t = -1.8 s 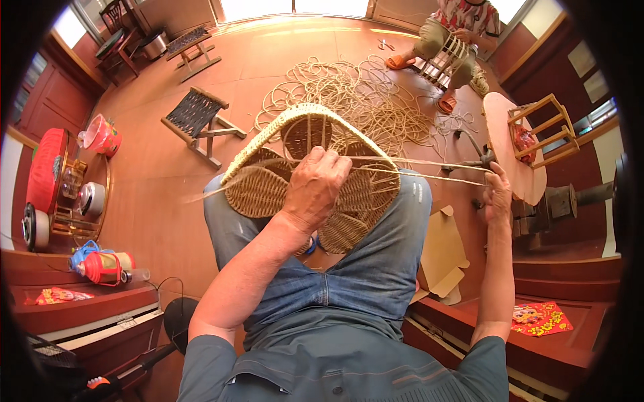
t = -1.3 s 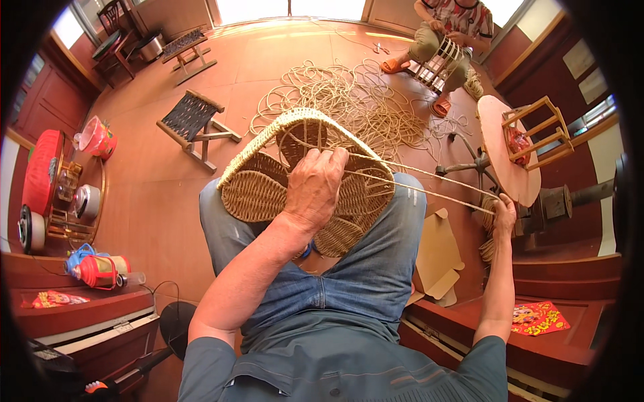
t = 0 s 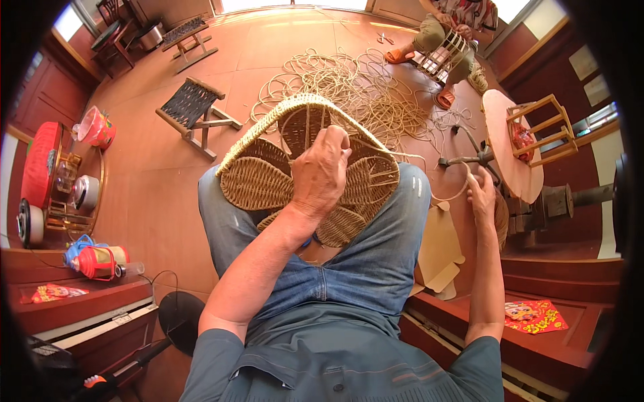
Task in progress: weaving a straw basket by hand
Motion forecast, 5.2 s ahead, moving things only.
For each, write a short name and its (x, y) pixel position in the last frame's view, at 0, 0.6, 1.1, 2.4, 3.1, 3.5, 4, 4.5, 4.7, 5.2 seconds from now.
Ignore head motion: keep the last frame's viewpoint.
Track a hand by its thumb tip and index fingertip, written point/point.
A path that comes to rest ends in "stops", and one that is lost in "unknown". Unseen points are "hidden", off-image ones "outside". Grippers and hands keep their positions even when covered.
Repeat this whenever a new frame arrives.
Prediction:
straw weaving cord: (425, 166) (287, 145) (221, 210) (348, 178) (316, 180) (306, 179) (337, 157) (327, 161) (327, 164) (315, 197)
left hand: (347, 150)/(341, 144) (232, 165)/(229, 151) (113, 250)/(114, 254) (330, 148)/(334, 140) (284, 155)/(280, 151) (259, 146)/(255, 142) (271, 92)/(270, 87) (301, 98)/(299, 99) (308, 136)/(301, 129) (263, 164)/(260, 147)
right hand: (469, 174)/(476, 166) (326, 171)/(331, 155) (342, 158)/(347, 155) (337, 161)/(341, 156) (341, 167)/(345, 156) (325, 176)/(320, 156) (316, 181)/(316, 153) (309, 178)/(314, 152) (310, 179)/(313, 154) (309, 170)/(312, 152)

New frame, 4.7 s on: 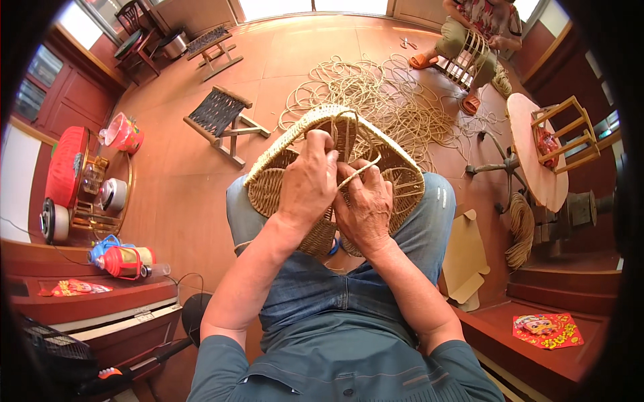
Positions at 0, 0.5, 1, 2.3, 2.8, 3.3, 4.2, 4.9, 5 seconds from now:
straw weaving cord: (352, 175) (341, 208) (234, 189) (253, 170) (311, 145) (334, 153) (362, 111) (368, 159) (390, 161)
left hand: (334, 148)/(327, 141) (290, 175)/(287, 159) (181, 204)/(174, 191) (202, 243)/(203, 240) (276, 201)/(276, 195) (316, 176)/(321, 165) (338, 169)/(339, 162) (351, 174)/(357, 161) (360, 173)/(366, 164)
right hand: (336, 190)/(339, 165) (335, 180)/(337, 163) (317, 175)/(320, 154) (307, 159)/(291, 124) (320, 163)/(321, 141) (358, 165)/(362, 160) (355, 159)/(366, 114) (396, 164)/(394, 135) (425, 165)/(422, 140)

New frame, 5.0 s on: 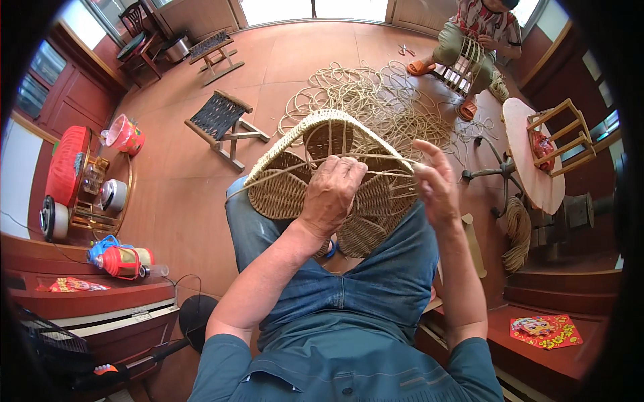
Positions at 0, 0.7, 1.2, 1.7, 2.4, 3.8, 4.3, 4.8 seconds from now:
straw weaving cord: (385, 164) (448, 176) (450, 184) (456, 182) (440, 194) (401, 168) (346, 145) (268, 170)
left hand: (356, 175)/(362, 166) (366, 167)/(364, 165) (368, 164)/(366, 163) (366, 162)/(367, 160) (368, 157)/(372, 150) (338, 136)/(339, 131) (331, 151)/(335, 136) (217, 182)/(214, 161)
right hand: (419, 167)/(417, 143) (510, 189)/(514, 185) (507, 205)/(507, 207) (515, 203)/(513, 197) (494, 200)/(488, 198) (332, 193)/(338, 160) (331, 190)/(337, 164) (314, 174)/(317, 166)

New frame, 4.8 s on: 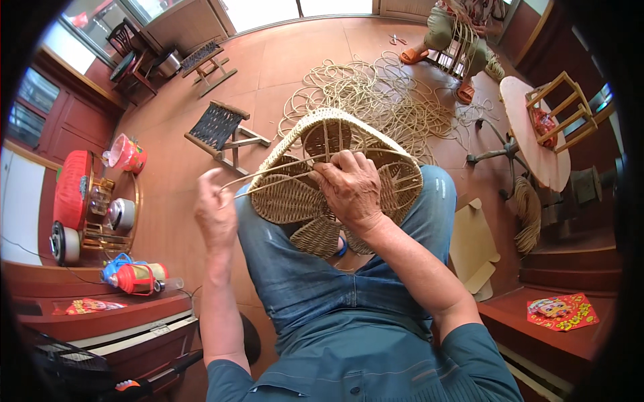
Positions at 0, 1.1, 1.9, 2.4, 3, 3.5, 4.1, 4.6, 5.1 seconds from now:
straw weaving cord: (270, 176) (248, 190) (305, 152) (328, 120) (312, 115) (381, 155) (456, 167) (444, 190) (385, 151)
left hand: (221, 193)/(216, 172) (221, 265)/(222, 265) (301, 188)/(303, 178) (331, 167)/(332, 162) (334, 167)/(336, 160) (355, 169)/(361, 158) (368, 158)/(366, 156) (366, 152)/(368, 140) (345, 156)/(346, 150)
right hand: (316, 175)/(318, 167) (304, 162)/(290, 126) (335, 158)/(331, 150) (384, 133)/(383, 130) (349, 155)/(354, 111) (414, 152)/(410, 130) (521, 169)/(526, 170) (494, 187)/(496, 181) (440, 170)/(443, 152)

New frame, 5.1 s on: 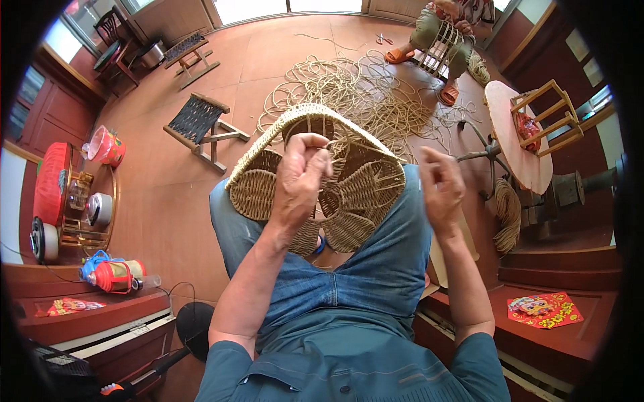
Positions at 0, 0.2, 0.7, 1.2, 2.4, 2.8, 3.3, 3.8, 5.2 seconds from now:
straw weaving cord: (367, 149) (330, 144) (323, 128) (331, 140) (196, 214) (221, 187) (233, 173) (251, 167) (305, 146)
left hand: (326, 152)/(328, 146) (306, 154)/(307, 142) (310, 128)/(316, 124) (315, 144)/(314, 138) (131, 244)/(130, 238) (153, 233)/(156, 232) (184, 224)/(189, 223) (238, 200)/(242, 194) (315, 161)/(317, 153)
right hand: (423, 169)/(426, 151) (360, 175)/(353, 156) (316, 193)/(321, 148) (311, 187)/(319, 154) (287, 164)/(287, 144) (288, 154)/(273, 122) (284, 156)/(271, 114) (286, 152)/(287, 123) (328, 149)/(335, 103)

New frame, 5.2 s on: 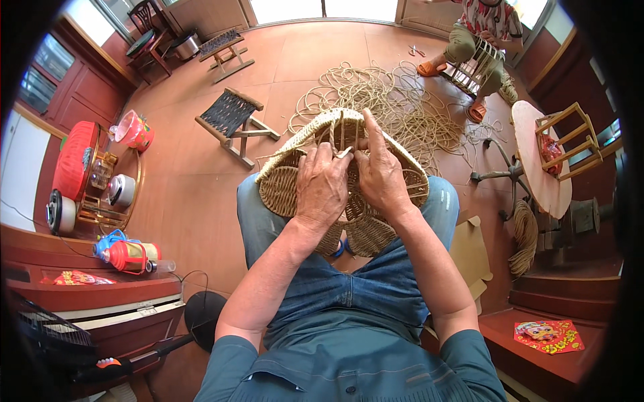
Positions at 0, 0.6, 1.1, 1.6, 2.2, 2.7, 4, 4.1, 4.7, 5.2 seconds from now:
woven straw basket with petal pattern: (343, 183) (343, 181) (342, 183) (344, 181) (345, 180) (344, 182) (346, 183) (349, 184) (357, 183) (354, 183)
straw weaving cord: (337, 149) (360, 163) (429, 167) (444, 192) (438, 187) (349, 147) (390, 255) (387, 247) (370, 248) (400, 202)
left hand: (345, 165)/(347, 156) (350, 164)/(351, 155) (377, 165)/(375, 163) (380, 158)/(379, 142) (382, 152)/(374, 149) (324, 163)/(322, 154) (358, 277)/(359, 277) (354, 262)/(354, 262) (364, 142)/(365, 137) (344, 150)/(344, 142)
right hand: (359, 154)/(369, 111) (378, 158)/(382, 134) (487, 165)/(482, 160) (513, 199)/(510, 196) (473, 181)/(485, 163) (371, 174)/(375, 158) (376, 159)/(381, 159) (374, 161)/(378, 159) (372, 163)/(376, 157) (371, 167)/(380, 157)

